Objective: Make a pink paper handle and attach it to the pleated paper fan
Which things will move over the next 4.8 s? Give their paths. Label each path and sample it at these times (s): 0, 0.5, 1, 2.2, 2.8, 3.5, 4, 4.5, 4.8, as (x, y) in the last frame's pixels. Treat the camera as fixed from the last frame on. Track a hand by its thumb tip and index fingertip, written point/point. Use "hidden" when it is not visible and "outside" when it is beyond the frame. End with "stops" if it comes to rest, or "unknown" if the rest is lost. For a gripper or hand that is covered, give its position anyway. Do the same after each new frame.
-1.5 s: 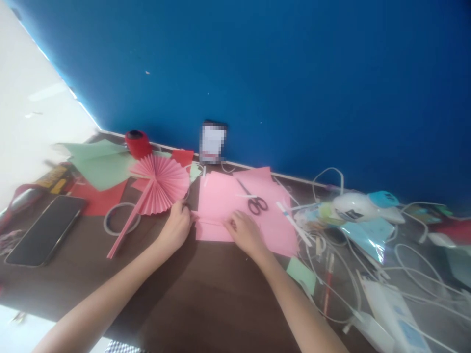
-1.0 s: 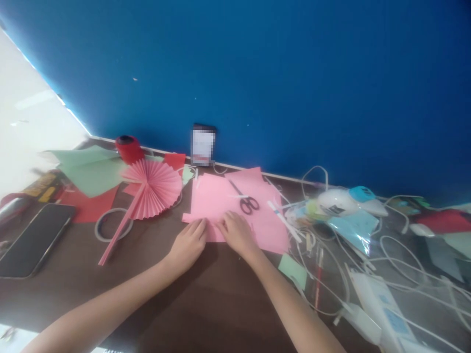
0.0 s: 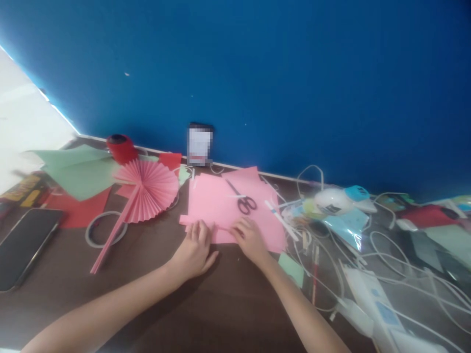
left hand: (214, 250)/(213, 223) (220, 252)/(218, 224) (222, 252)/(221, 224) (228, 253)/(226, 225) (227, 253)/(226, 224) (210, 250)/(212, 224) (203, 243)/(206, 221) (183, 224)/(192, 212) (181, 225)/(188, 214)
right hand: (230, 228)/(230, 232) (229, 224)/(232, 228) (234, 224)/(237, 226) (242, 232)/(240, 226) (237, 245)/(235, 229) (233, 246)/(235, 227) (234, 245)/(235, 228) (237, 242)/(236, 228) (243, 240)/(237, 229)

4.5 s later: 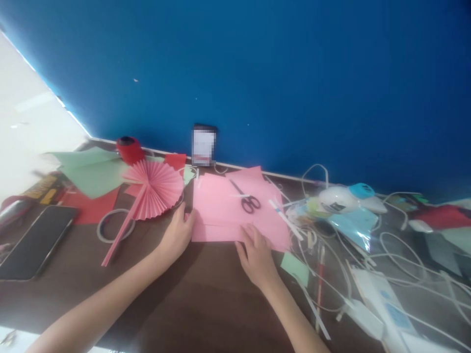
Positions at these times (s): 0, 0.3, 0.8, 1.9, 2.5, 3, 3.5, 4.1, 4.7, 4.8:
left hand: (189, 222)/(197, 211) (186, 223)/(193, 213) (186, 224)/(193, 211) (198, 240)/(219, 239) (206, 235)/(216, 231) (206, 234)/(212, 232) (211, 229)/(213, 230) (209, 223)/(207, 230) (202, 226)/(204, 229) (201, 225)/(204, 227)
right hand: (241, 241)/(241, 226) (247, 238)/(241, 227) (245, 235)/(240, 231) (232, 227)/(222, 223) (233, 235)/(230, 236) (229, 232)/(229, 235) (227, 230)/(228, 232) stops

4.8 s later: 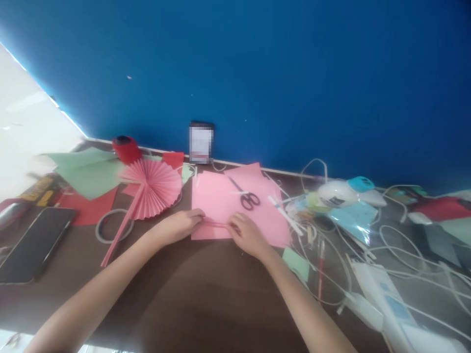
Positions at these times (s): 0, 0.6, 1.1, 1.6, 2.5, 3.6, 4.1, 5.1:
left hand: (200, 223)/(203, 225) (199, 220)/(194, 226) (196, 219)/(188, 225) (189, 216)/(186, 222) (187, 218)/(186, 224) (186, 220)/(187, 221) (188, 220)/(187, 222) (184, 219)/(182, 222)

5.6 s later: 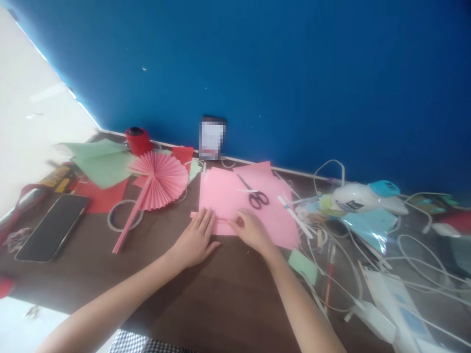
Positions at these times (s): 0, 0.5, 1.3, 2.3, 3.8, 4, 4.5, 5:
left hand: (219, 242)/(217, 215) (220, 243)/(218, 216) (223, 248)/(223, 219) (222, 248)/(225, 219) (222, 248)/(230, 224) (222, 248)/(231, 224) (230, 250)/(233, 223) (228, 248)/(234, 224)
right hand: (231, 220)/(238, 226) (234, 231)/(233, 222) (246, 227)/(243, 231) (251, 222)/(261, 232) (251, 244)/(250, 229) (249, 244)/(247, 229) (249, 244)/(246, 230) (248, 241)/(244, 227)

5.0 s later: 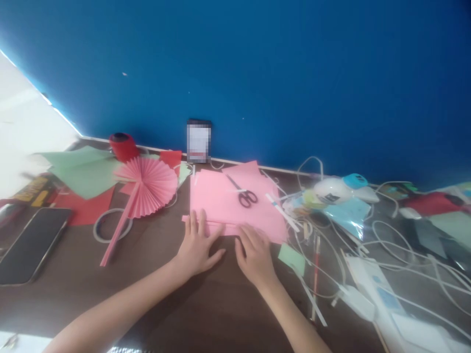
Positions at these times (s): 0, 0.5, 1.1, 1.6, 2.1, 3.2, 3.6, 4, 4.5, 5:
folded pink paper strip: (218, 224) (219, 224) (217, 244) (221, 248) (221, 253) (208, 227) (211, 225) (216, 201) (212, 204) (211, 205)
left hand: (221, 248)/(225, 224) (186, 229)/(193, 219) (188, 229)/(194, 218) (214, 209)/(213, 209) (228, 216)/(216, 207) (217, 228)/(215, 236) (214, 228)/(214, 229) (217, 207)/(217, 202) (215, 208)/(220, 206) (215, 209)/(219, 208)
right hand: (239, 239)/(235, 226) (226, 238)/(222, 223) (203, 225)/(207, 226) (210, 219)/(216, 222) (216, 211)/(218, 208) (232, 211)/(235, 213) (227, 220)/(225, 222) (232, 210)/(231, 211) (224, 218)/(223, 218) (224, 224)/(217, 219)

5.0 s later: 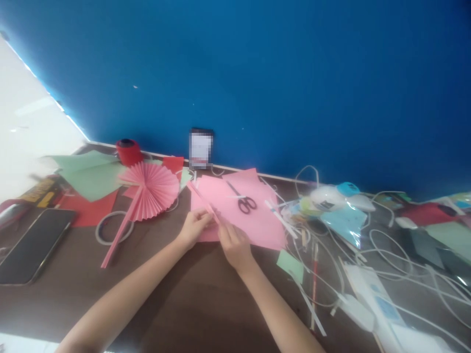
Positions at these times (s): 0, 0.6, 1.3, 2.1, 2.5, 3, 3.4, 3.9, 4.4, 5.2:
folded pink paper strip: (211, 210) (209, 209) (215, 211) (220, 229) (219, 229) (220, 228) (217, 227) (218, 228) (217, 227) (211, 225)
left hand: (215, 214)/(218, 213) (213, 212)/(208, 212) (218, 216)/(221, 215) (213, 233)/(218, 230) (214, 233)/(220, 231) (219, 230)/(219, 232) (215, 225)/(217, 228) (221, 229)/(223, 231) (217, 227)/(222, 225) (225, 226)/(225, 228)
right hand: (224, 230)/(216, 224) (224, 235)/(214, 224) (223, 236)/(218, 224) (236, 235)/(232, 233) (236, 236)/(232, 232) (235, 230)/(232, 233) (239, 233)/(238, 233) (239, 232)/(239, 236) (235, 229)/(233, 231) (243, 231)/(240, 233)

